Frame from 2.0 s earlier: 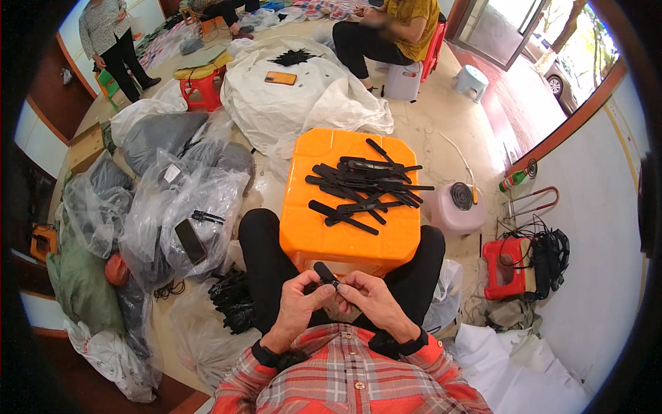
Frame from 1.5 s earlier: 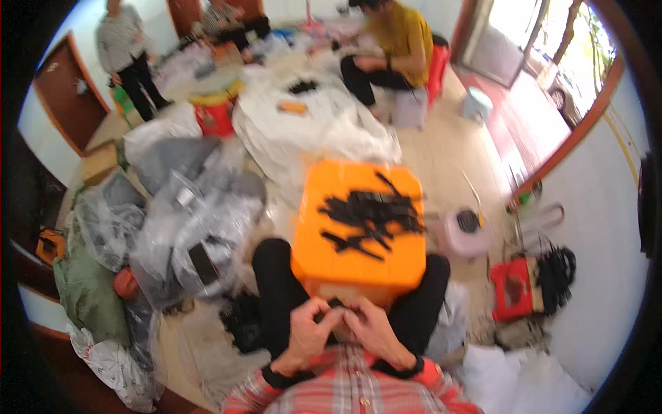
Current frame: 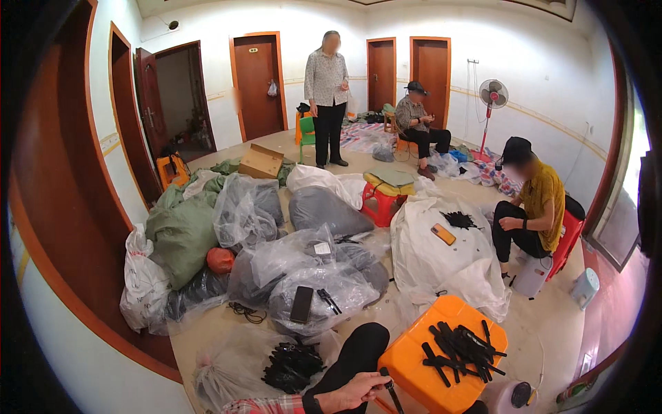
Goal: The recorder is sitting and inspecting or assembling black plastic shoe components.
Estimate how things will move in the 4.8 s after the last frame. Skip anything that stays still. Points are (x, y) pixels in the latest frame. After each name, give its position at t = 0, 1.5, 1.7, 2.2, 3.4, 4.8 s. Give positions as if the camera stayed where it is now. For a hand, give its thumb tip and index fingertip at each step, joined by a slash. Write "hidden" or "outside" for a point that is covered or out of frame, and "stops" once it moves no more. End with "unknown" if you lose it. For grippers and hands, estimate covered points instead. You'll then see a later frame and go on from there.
black strap: (435, 364) (435, 364) (435, 364) (435, 364) (435, 364) (403, 407)
left hand: (390, 377)/(387, 383) (399, 385)/(401, 387) (396, 388)/(397, 390) (368, 386)/(359, 386) (283, 369)/(284, 364) (394, 393)/(400, 389)
right hand: (443, 400)/(464, 362) (399, 397)/(400, 394) (399, 396)/(398, 396) (371, 389)/(368, 393) (418, 396)/(421, 397) outside/(404, 407)

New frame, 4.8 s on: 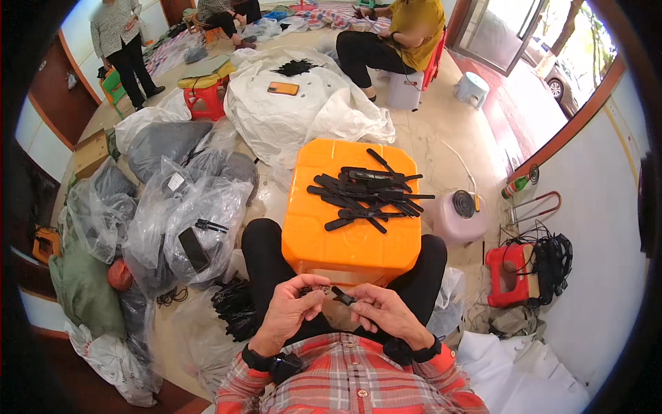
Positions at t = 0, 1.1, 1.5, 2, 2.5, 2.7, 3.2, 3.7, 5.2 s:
black strap: (344, 297) (330, 329) (330, 351) (329, 333) (335, 307) (337, 306) (342, 301) (341, 301) (324, 308)
left hand: (321, 292)/(324, 281) (336, 337)/(339, 324) (338, 358)/(340, 345) (343, 337)/(341, 331) (343, 313)/(339, 303) (341, 310)/(337, 302) (344, 307)/(342, 297) (330, 306)/(334, 300) (327, 303)/(329, 289)
right hand: (356, 304)/(346, 295) (348, 330)/(348, 336) (346, 349)/(348, 358) (344, 328)/(348, 335) (340, 309)/(352, 306) (341, 304)/(348, 305) (361, 286)/(352, 294) (354, 287)/(347, 295) (334, 316)/(336, 303)

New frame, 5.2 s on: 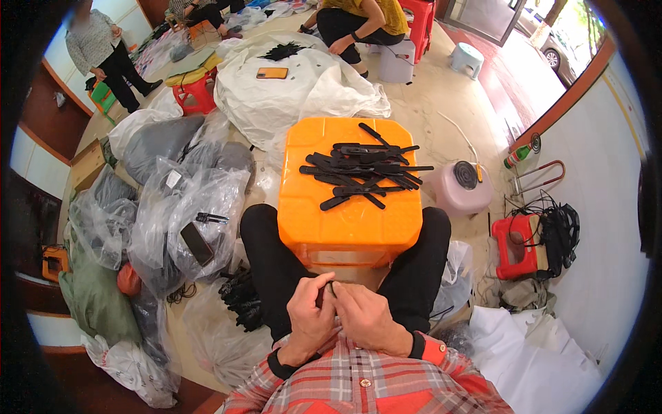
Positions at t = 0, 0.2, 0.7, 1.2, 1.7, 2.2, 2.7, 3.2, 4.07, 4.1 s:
black strap: (326, 291) (327, 286) (337, 274) (325, 282) (329, 283) (330, 285) (333, 278) (338, 286) (332, 285) (331, 284)
left hand: (329, 285)/(329, 272) (329, 289)/(333, 276) (306, 270)/(312, 265) (335, 288)/(334, 277) (342, 291)/(339, 280) (345, 298)/(342, 286) (341, 294)/(339, 277) (332, 282)/(336, 279) (327, 289)/(330, 283) (323, 287)/(326, 281)
right hand: (336, 299)/(336, 285) (339, 299)/(343, 278) (348, 279)/(346, 292) (343, 277)/(335, 278) (347, 285)/(345, 283) (346, 288)/(346, 282) (342, 278)/(345, 280) (343, 296)/(345, 285) (338, 284)/(342, 278) (335, 283)/(339, 278)

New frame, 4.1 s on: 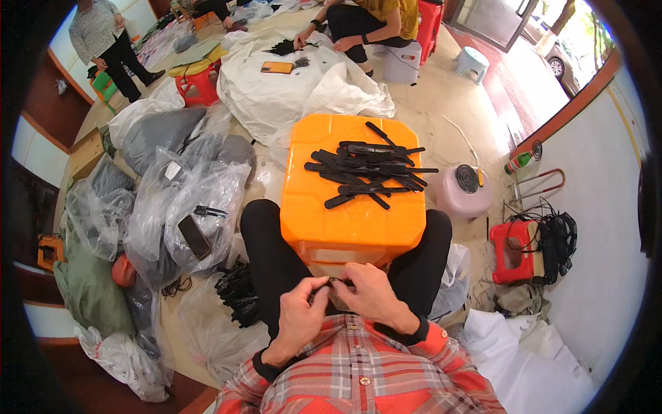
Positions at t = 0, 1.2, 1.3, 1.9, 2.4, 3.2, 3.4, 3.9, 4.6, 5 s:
black strap: (372, 189) (372, 189) (372, 189) (382, 185) (355, 257) (335, 279) (344, 273) hidden hidden hidden
left hand: (324, 287)/(327, 281) (228, 306)/(226, 300) (222, 297)/(221, 291) (282, 257)/(288, 245) (319, 260)/(320, 248) (319, 259)/(324, 261) (331, 260)/(335, 258) (340, 281)/(343, 277) (325, 285)/(329, 272) (330, 286)/(333, 271)
right hand: (337, 283)/(341, 278) (350, 281)/(352, 278) (360, 255)/(362, 251) (376, 195)/(378, 182) (363, 266)/(358, 252) (345, 288)/(338, 279) (351, 282)/(343, 274) (349, 282)/(345, 283) (346, 292)/(343, 298) (346, 292)/(340, 296)

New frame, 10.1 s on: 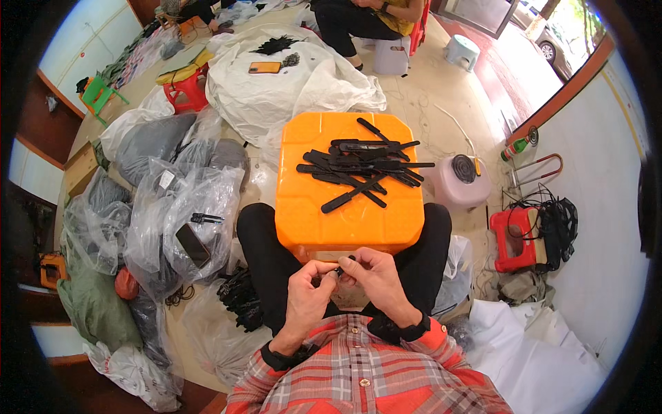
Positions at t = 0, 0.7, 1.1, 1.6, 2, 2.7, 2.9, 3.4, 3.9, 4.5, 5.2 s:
black strap: (340, 268) (339, 273) (340, 274) (332, 277) (328, 284) (321, 302) (320, 301) (319, 293) (319, 295) (325, 292) (334, 288)
left hand: (335, 274)/(339, 270) (333, 277)/(336, 269) (333, 278)/(331, 275) (323, 275)/(327, 268) (335, 293)/(337, 277) (335, 310)/(336, 296) (335, 302)/(336, 293) (334, 293)/(331, 281) (337, 295)/(335, 289) (335, 281)/(333, 274) (347, 286)/(341, 277)
right hand: (342, 262)/(346, 269) (350, 255)/(346, 268) (353, 256)/(347, 267) (346, 274)/(348, 265) (347, 290)/(347, 291) (342, 301)/(341, 306) (340, 298)/(335, 305) (342, 288)/(341, 298) (338, 290)/(338, 297) (327, 288)/(341, 278) (346, 285)/(350, 278)

